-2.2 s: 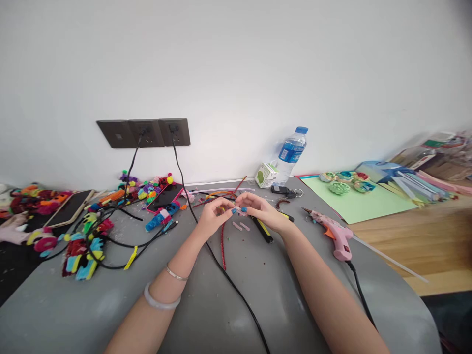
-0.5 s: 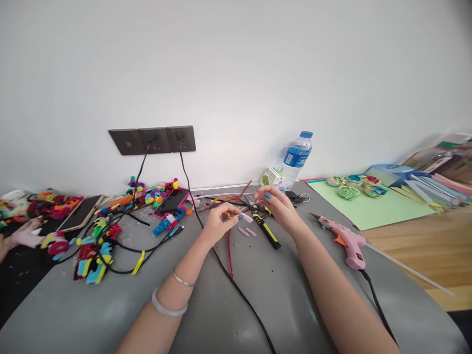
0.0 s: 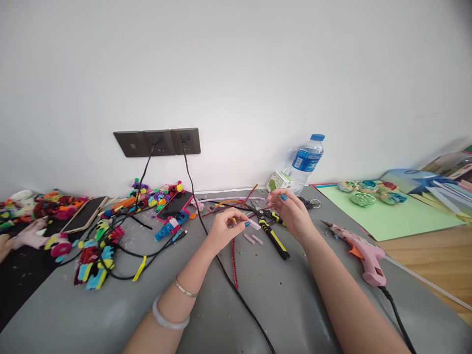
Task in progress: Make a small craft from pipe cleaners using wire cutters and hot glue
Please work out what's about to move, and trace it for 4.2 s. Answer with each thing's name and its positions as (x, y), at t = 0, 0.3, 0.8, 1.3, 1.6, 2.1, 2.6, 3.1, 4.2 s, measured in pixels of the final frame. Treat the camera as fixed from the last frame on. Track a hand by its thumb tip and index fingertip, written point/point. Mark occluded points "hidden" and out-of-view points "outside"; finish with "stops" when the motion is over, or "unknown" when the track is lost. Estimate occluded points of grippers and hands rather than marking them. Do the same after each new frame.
short light pink pipe cleaner piece: (254, 224) (253, 224) (252, 220) (248, 213) stops
left hand: (247, 222)/(247, 222) (247, 222)/(246, 222) (246, 219)/(243, 219) (243, 215)/(241, 215) stops
right hand: (279, 195)/(273, 195) (279, 196)/(272, 196) (269, 201)/(263, 202) (251, 213)/(250, 211) (251, 214)/(250, 209) (252, 215)/(250, 208) (249, 214)/(249, 206) (249, 220)/(247, 207) (253, 217)/(252, 215)

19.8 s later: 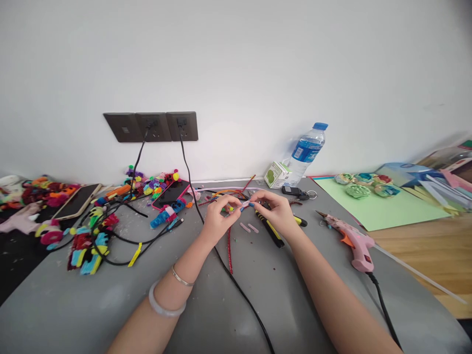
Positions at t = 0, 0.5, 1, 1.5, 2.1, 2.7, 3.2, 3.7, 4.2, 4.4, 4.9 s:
short light pink pipe cleaner piece: (246, 204) (246, 204) (246, 203) (247, 204) (238, 203) (227, 197) (230, 198) stops
left hand: (239, 209)/(241, 207) (239, 209)/(242, 208) (241, 209)/(242, 208) (243, 209)/(243, 208) (234, 207)/(233, 205) (220, 201)/(220, 200) (223, 201)/(223, 200) stops
right hand: (251, 202)/(250, 203) (251, 202)/(250, 203) (252, 202)/(251, 202) (253, 202)/(253, 203) (243, 201)/(244, 201) (232, 201)/(234, 198) (235, 199)/(237, 197) stops

